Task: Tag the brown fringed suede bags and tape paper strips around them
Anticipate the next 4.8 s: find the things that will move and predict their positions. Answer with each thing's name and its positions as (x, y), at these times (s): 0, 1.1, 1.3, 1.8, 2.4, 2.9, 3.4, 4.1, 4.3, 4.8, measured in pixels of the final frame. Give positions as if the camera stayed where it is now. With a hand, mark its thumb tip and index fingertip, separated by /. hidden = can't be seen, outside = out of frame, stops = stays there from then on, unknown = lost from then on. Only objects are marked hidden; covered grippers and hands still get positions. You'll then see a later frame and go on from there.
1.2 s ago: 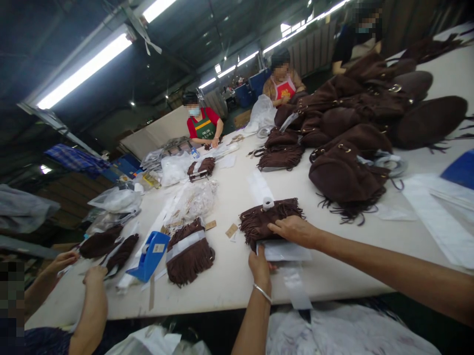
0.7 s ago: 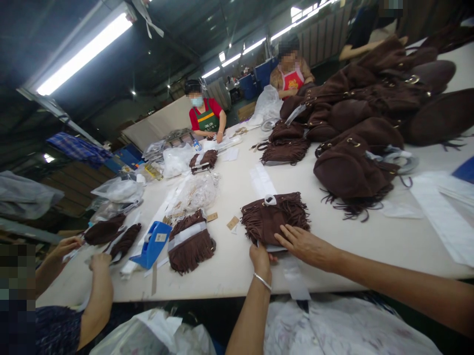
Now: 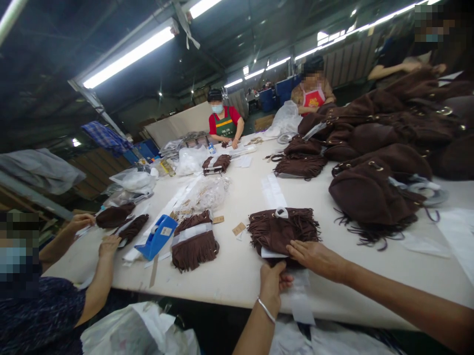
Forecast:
brown fringed suede bag: (283, 233) (282, 231) (282, 231) (281, 232) (278, 227) stops
left hand: (285, 261)/(280, 259) (268, 252)/(277, 255) (278, 269)/(282, 268) (310, 291)/(299, 275) (291, 258)/(284, 239) (291, 266)/(285, 247) (256, 257)/(258, 248) (257, 258)/(259, 251) (256, 253)/(260, 249) (259, 251)/(263, 248)
right hand: (302, 254)/(288, 249) (307, 255)/(288, 249) (308, 254)/(288, 247) (306, 250)/(286, 244) (305, 255)/(286, 248) (283, 254)/(267, 250) (248, 218)/(247, 214) stops

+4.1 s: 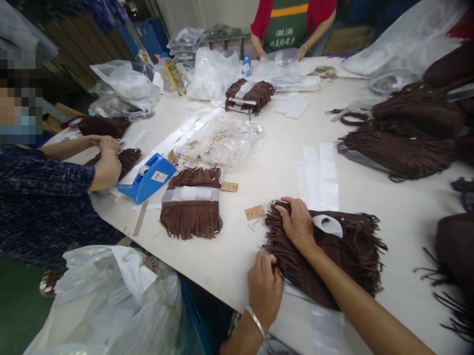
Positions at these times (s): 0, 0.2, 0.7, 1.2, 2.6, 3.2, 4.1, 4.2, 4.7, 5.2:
brown fringed suede bag: (326, 252) (324, 251) (322, 252) (324, 249) (322, 247) (331, 251) (344, 261) (347, 263) (348, 266) (354, 268)
left hand: (271, 271)/(278, 265) (274, 267)/(281, 266) (278, 265)/(287, 265) (271, 268)/(274, 260) (297, 282)/(299, 255) (297, 283)/(304, 264) (358, 285)/(365, 273) (360, 286)/(368, 275) (357, 287)/(364, 282) (364, 286)/(365, 278)
right hand: (280, 207)/(281, 202) (280, 207)/(281, 203) (279, 208)/(281, 203) (280, 206)/(282, 202) (281, 205)/(280, 202) (304, 267)/(297, 245) (395, 340)/(383, 311) (407, 347)/(385, 326) (398, 309)/(394, 287) (386, 303)/(379, 285)

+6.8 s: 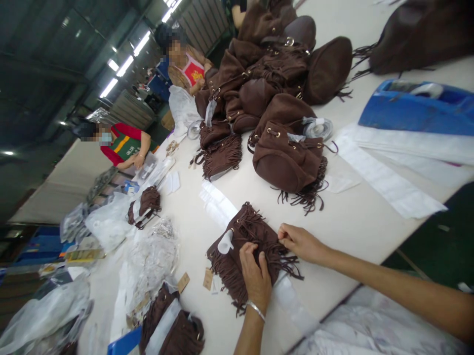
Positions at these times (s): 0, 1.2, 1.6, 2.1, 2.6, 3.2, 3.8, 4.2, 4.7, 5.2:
brown fringed suede bag: (247, 255) (246, 256) (244, 256) (244, 260) (244, 261) (245, 265) (245, 260) (241, 263) stops
left hand: (259, 256)/(258, 248) (260, 257)/(258, 249) (258, 256)/(257, 249) (288, 287)/(264, 251) (281, 275)/(262, 252) (279, 274)/(264, 257) (281, 274)/(265, 256) stops
right hand: (284, 241)/(282, 240) (280, 247)/(274, 247) (279, 250)/(282, 254) (292, 249)/(282, 252) (293, 250)/(284, 255) (287, 272)/(277, 243) (307, 244)/(286, 230) (283, 260)/(274, 257) (250, 241)/(237, 231) (244, 240)/(231, 228)

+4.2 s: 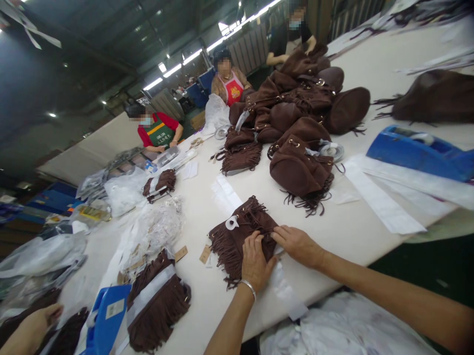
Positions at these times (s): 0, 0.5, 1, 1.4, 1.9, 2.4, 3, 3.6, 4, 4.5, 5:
left hand: (277, 256)/(265, 237) (280, 258)/(266, 234) (279, 257)/(265, 237) (277, 257)/(263, 239) (279, 260)/(265, 241) (281, 259)/(265, 241) (280, 257)/(265, 244) (279, 260)/(257, 240) (279, 259)/(251, 237) (276, 256)/(253, 237) (278, 258)/(255, 240)
right hand: (281, 243)/(273, 240) (256, 222)/(247, 212) (251, 219)/(242, 208) (252, 218)/(244, 210) (262, 222)/(253, 213) (251, 218)/(255, 219) (240, 227)/(234, 231) (252, 235)/(242, 236) (250, 236)/(241, 234) (278, 264)/(277, 266) (301, 305)/(296, 311)

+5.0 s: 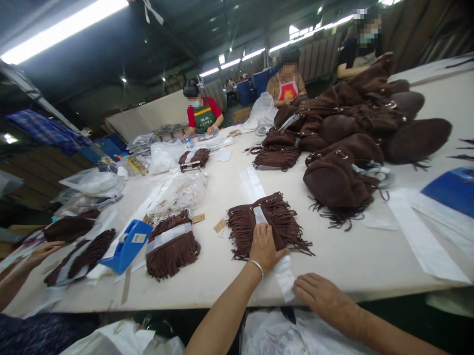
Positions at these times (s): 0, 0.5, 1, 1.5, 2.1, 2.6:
white paper strip: (286, 279) (283, 274) (285, 262) (284, 263) (284, 277) (282, 278)
right hand: (302, 292)/(295, 295) (292, 293)/(296, 297) (291, 266)/(300, 274) (289, 262)/(295, 266) (301, 298)/(295, 305) (296, 299)/(299, 309)

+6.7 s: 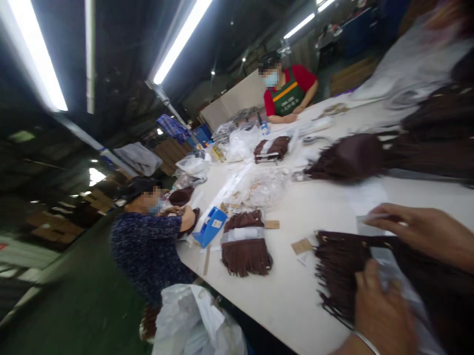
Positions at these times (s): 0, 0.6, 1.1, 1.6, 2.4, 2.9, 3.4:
brown fringed suede bag: hidden hidden (390, 286) (388, 283) (392, 285) (395, 288) (401, 294)

